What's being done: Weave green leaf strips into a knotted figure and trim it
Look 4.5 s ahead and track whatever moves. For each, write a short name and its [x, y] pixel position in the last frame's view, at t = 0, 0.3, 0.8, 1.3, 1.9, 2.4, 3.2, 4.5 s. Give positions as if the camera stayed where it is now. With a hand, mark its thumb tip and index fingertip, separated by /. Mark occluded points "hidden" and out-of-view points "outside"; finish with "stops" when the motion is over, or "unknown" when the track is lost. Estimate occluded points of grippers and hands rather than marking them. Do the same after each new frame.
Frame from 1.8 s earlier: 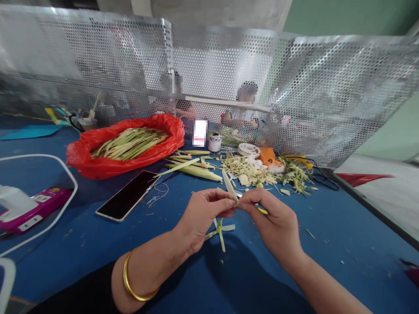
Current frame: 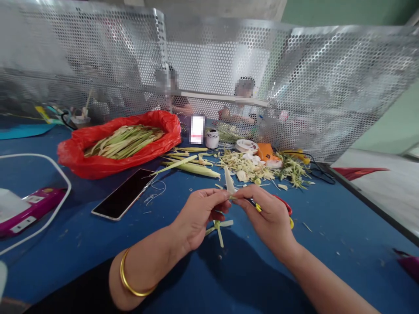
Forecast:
pale green leaf strip: [230, 184] [232, 185] [237, 194] [236, 188] [230, 187] [231, 187] [236, 190] [236, 195]
right hand: [239, 197]/[234, 201] [238, 197]/[237, 202] [238, 196]/[240, 191] [239, 195]/[243, 196] [238, 198]/[235, 203] [237, 200]/[237, 204] [237, 195]/[242, 190] [238, 197]/[242, 192]

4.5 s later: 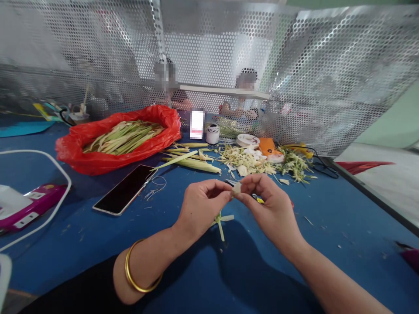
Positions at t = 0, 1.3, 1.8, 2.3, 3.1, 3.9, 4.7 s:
left hand: [235, 194]/[235, 193] [233, 191]/[233, 192] [236, 195]/[238, 196] [235, 192]/[236, 192] [236, 189]/[230, 196] [231, 191]/[228, 180] [235, 193]/[229, 184]
right hand: [238, 192]/[243, 187] [237, 193]/[238, 197] [239, 191]/[241, 183] [237, 191]/[243, 184] [238, 192]/[234, 198] [235, 193]/[239, 198] [238, 191]/[234, 197]

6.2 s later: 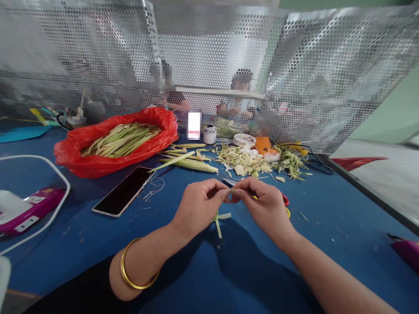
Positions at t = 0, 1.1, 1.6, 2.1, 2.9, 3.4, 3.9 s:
pale green leaf strip: [230, 192] [239, 181] [234, 184] [226, 204] [224, 203] [233, 194] [218, 208]
cross-shaped woven leaf figure: [217, 218] [217, 218] [217, 207] [213, 194] [214, 198] [213, 201] [220, 207]
left hand: [229, 191]/[232, 198] [218, 186]/[223, 188] [221, 201]/[220, 204] [211, 191]/[212, 184] [213, 189]/[216, 201] [215, 199]/[218, 196] [221, 209]/[228, 204]
right hand: [234, 189]/[233, 196] [240, 180]/[240, 185] [235, 183]/[236, 186] [226, 202]/[231, 206] [226, 204]/[229, 210] [233, 194]/[234, 198] [224, 204]/[225, 209]

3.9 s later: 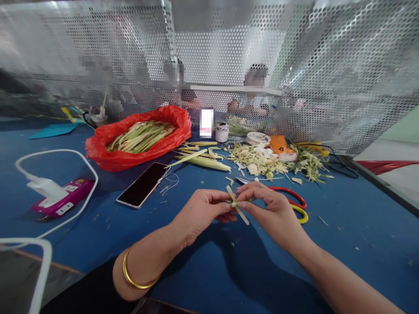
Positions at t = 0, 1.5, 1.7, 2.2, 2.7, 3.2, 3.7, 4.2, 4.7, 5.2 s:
pale green leaf strip: [234, 205] [236, 203] [237, 204] [236, 204] [234, 196] [240, 201] [245, 195] [245, 194] [242, 200] [243, 200]
left hand: [236, 206]/[243, 201] [239, 205]/[241, 204] [240, 205]/[240, 205] [240, 205]/[239, 204] [235, 198]/[237, 197] [238, 210]/[242, 209] [242, 207]/[240, 199] [244, 203]/[239, 201] [243, 207]/[237, 209] [243, 205]/[235, 204]
right hand: [240, 201]/[240, 207] [240, 200]/[236, 204] [241, 200]/[237, 205] [240, 200]/[237, 205] [246, 204]/[235, 203] [241, 203]/[242, 207] [243, 197]/[243, 191] [240, 196]/[244, 191] [238, 200]/[238, 197] [238, 197]/[240, 194]

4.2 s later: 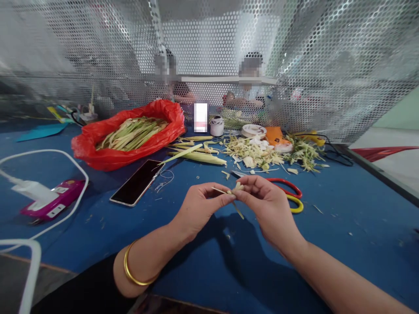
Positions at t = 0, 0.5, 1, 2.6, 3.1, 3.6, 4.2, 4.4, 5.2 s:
pale green leaf strip: [238, 187] [235, 194] [236, 193] [230, 192] hidden hidden [241, 170] [245, 181] [244, 191]
cross-shaped woven leaf figure: [232, 198] [228, 203] [228, 201] [220, 207] hidden hidden [236, 182] [238, 191] [239, 198]
thin white thread: [166, 180] [166, 180] [166, 180] [166, 180] [163, 177] [189, 171] [249, 177] hidden hidden
left hand: [237, 196]/[233, 195] [237, 200]/[231, 202] [237, 198]/[229, 197] [227, 197]/[222, 201] unknown
right hand: [234, 189]/[238, 184] [231, 193]/[232, 190] [231, 190]/[234, 188] [239, 178]/[235, 177] [166, 168]/[168, 166] [195, 168]/[198, 173] [249, 176]/[250, 180] [247, 180]/[248, 184] [255, 188]/[245, 194]

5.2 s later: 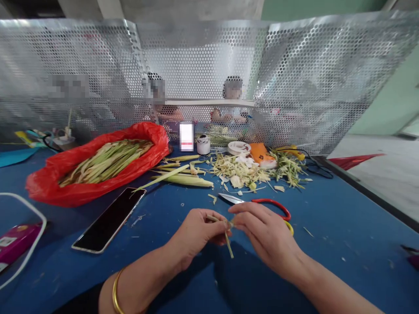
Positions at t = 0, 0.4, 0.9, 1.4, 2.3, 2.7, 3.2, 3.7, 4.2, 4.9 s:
pale green leaf strip: [231, 224] [235, 234] [237, 233] [245, 238] [238, 236] [235, 236] [238, 224] [228, 212] [239, 239] [237, 224]
cross-shaped woven leaf figure: [227, 234] [233, 243] [233, 240] [230, 238] [231, 243] [231, 240] [227, 229] [221, 220] [236, 247] [228, 227]
thin white thread: hidden hidden [246, 245] [250, 250] [247, 247] [247, 246] [250, 226] [246, 226] [242, 226] hidden
left hand: [236, 224]/[230, 228] [246, 236]/[238, 239] [244, 239]/[237, 240] [236, 237]/[246, 232] [240, 239]/[237, 237] [236, 242]/[235, 238] [233, 227]/[231, 228] [230, 218]/[224, 217] [244, 246]/[237, 239] [232, 226]/[231, 228]
right hand: [242, 222]/[233, 229] [238, 225]/[235, 234] [237, 222]/[239, 231] [232, 223]/[238, 232] [243, 225]/[236, 235] [238, 222]/[240, 232] [231, 223]/[235, 232] [240, 233]/[235, 247] [243, 222]/[240, 234] [229, 219]/[234, 231]

